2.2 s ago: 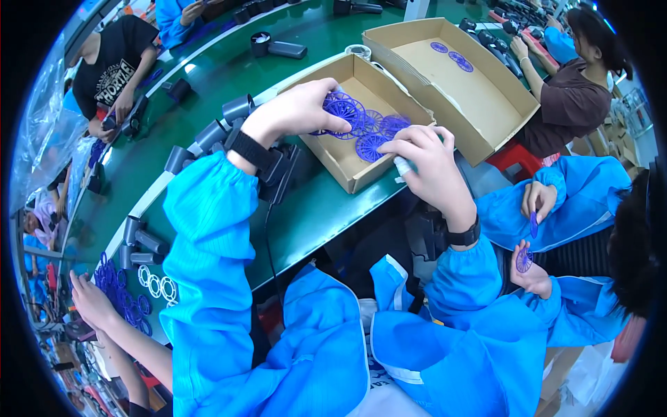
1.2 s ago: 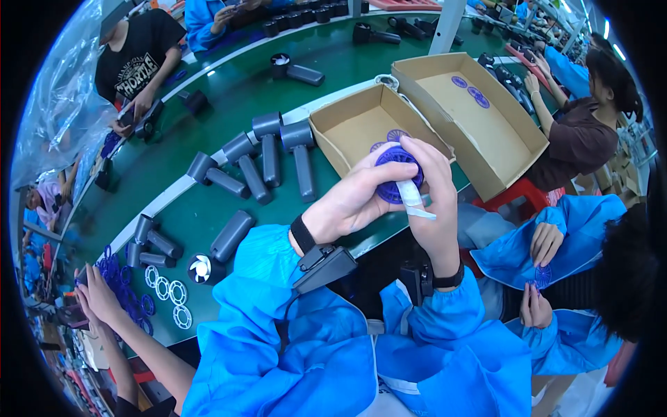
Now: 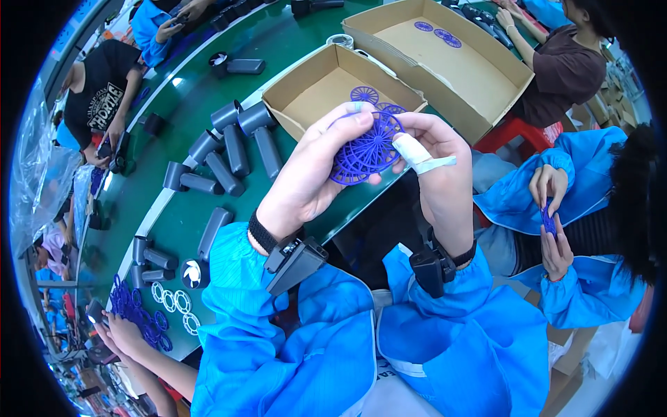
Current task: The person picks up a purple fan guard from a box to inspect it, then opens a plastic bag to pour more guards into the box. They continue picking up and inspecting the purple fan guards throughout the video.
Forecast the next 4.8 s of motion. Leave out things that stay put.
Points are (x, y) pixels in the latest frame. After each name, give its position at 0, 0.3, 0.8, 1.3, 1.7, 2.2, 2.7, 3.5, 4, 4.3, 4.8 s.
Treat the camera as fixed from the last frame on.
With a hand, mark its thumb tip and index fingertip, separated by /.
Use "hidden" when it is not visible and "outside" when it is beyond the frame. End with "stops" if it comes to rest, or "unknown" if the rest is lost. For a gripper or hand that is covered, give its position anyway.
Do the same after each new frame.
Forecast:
stack of purple fan guards: (361, 151) (359, 145) (345, 133) (379, 170) (364, 156) (358, 147) (362, 146) (322, 173) (372, 265) (363, 266) (363, 264)
purple fan guard: (379, 138) (396, 142) hidden hidden hidden hidden hidden hidden hidden hidden hidden
purple fan guard: hidden hidden hidden (405, 172) (403, 161) (411, 153) (406, 169) hidden hidden hidden hidden
purple fan guard: hidden hidden hidden hidden hidden hidden hidden hidden (384, 251) (392, 252) (400, 250)
left hand: (370, 116)/(375, 114) (363, 116)/(370, 110) (349, 111)/(350, 103) (408, 166)/(402, 149) (392, 140)/(388, 129) (388, 139)/(377, 116) (393, 145)/(379, 120) (345, 169)/(336, 146) (378, 241)/(384, 246) (368, 244)/(374, 241) (382, 254)/(373, 243)
right hand: (398, 138)/(392, 120) (414, 142)/(407, 126) (432, 171)/(428, 167) (418, 173)/(415, 150) (430, 159)/(419, 147) (425, 176)/(431, 157) (440, 173)/(428, 140) (374, 243)/(366, 237) (391, 259)/(385, 240) (408, 257)/(404, 241) (410, 256)/(406, 232)

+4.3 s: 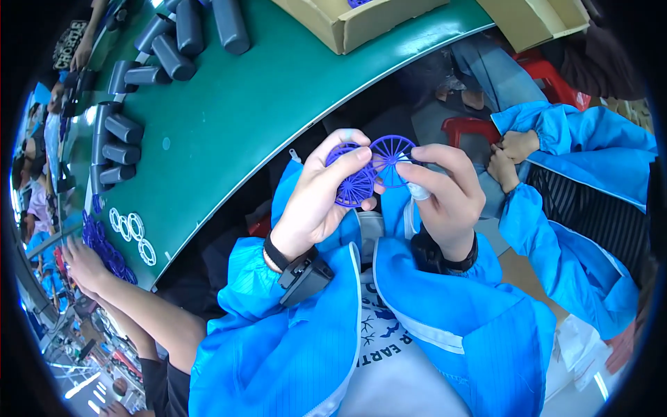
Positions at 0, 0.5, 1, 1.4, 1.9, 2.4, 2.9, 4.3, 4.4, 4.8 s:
stack of purple fan guards: (349, 175) (350, 173) (351, 176) (353, 182) (330, 114) (302, 117) (308, 128) (299, 127) (300, 127) (332, 192)
purple fan guard: (393, 161) (405, 160) (425, 139) outside outside outside outside outside outside hidden
purple fan guard: hidden hidden hidden hidden (383, 93) (372, 85) (381, 100) (432, 50) (435, 55) (423, 91)
purple fan guard: hidden hidden hidden hidden hidden hidden hidden (332, 118) (333, 119) (363, 204)
left hand: (360, 144)/(368, 142) (379, 161)/(367, 144) (343, 150)/(362, 135) (364, 163)/(366, 143) (352, 86)/(347, 71) (330, 89)/(309, 71) (311, 103)/(312, 80) (299, 105)/(304, 86) (299, 105)/(305, 87) (339, 184)/(341, 157)
right hand: (415, 172)/(414, 147) (420, 171)/(417, 135) (436, 145)/(437, 115) (550, 13)/(564, 2) (402, 86)/(397, 59) (394, 115)/(387, 100) (399, 115)/(398, 74) (440, 69)/(435, 54) (439, 75)/(436, 61) (427, 93)/(427, 91)

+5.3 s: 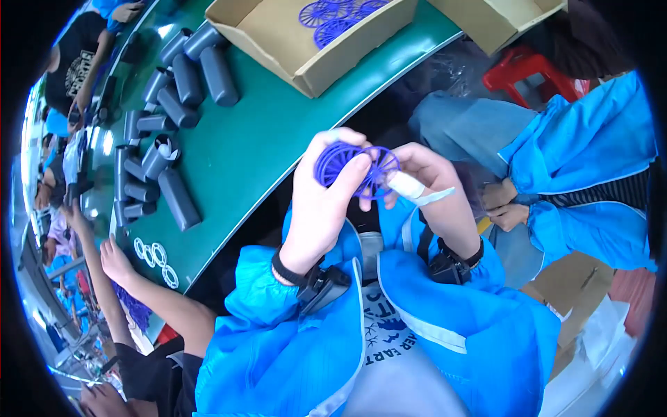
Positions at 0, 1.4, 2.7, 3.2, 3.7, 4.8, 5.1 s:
stack of purple fan guards: (343, 169) (331, 193) (302, 191) (305, 193) (312, 184) (276, 180) (276, 179)
purple fan guard: (375, 172) (417, 116) hidden hidden hidden hidden hidden
left hand: (358, 160)/(353, 144) (334, 183)/(344, 160) (319, 177)/(320, 162) (320, 180)/(317, 160) (328, 174)/(328, 157) (275, 157)/(292, 150) (289, 158)/(291, 149)
right hand: (391, 170)/(381, 160) (429, 113)/(426, 111) (358, 186)/(350, 161) (364, 181)/(356, 163) (374, 172)/(354, 161) (337, 147)/(328, 134) (365, 119)/(338, 131)

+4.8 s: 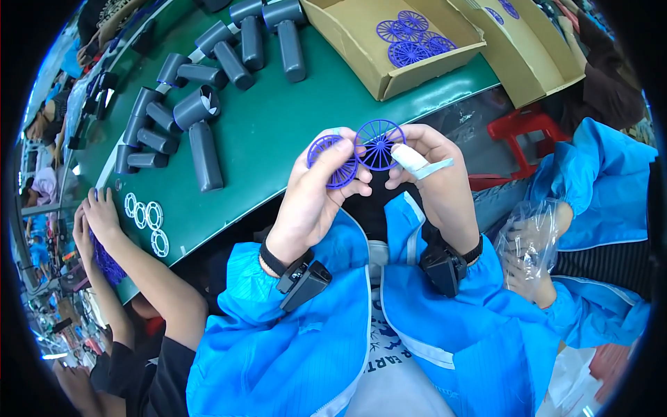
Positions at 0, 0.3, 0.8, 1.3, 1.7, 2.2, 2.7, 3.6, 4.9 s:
stack of purple fan guards: (332, 161) (332, 159) (340, 164) (352, 166) (337, 160) (332, 160) (327, 150) (334, 153) (331, 156)
purple fan guard: (379, 145) (378, 143) (389, 154) hidden hidden hidden hidden hidden hidden
purple fan guard: hidden hidden hidden (383, 152) (381, 162) (388, 160) (470, 75) hidden hidden
left hand: (342, 138)/(354, 138) (354, 144)/(353, 137) (346, 147)/(360, 139) (360, 146)/(376, 143) (362, 149)/(363, 147) (352, 144)/(354, 139) (321, 133)/(340, 121) (369, 150)/(362, 137) (329, 130)/(346, 122)
right hand: (399, 146)/(390, 134) (429, 131)/(397, 134) (406, 154)/(394, 143) (418, 156)/(409, 130) (400, 164)/(397, 140) (402, 164)/(396, 146) (472, 97)/(461, 84) (413, 153)/(410, 124) (444, 112)/(445, 83)

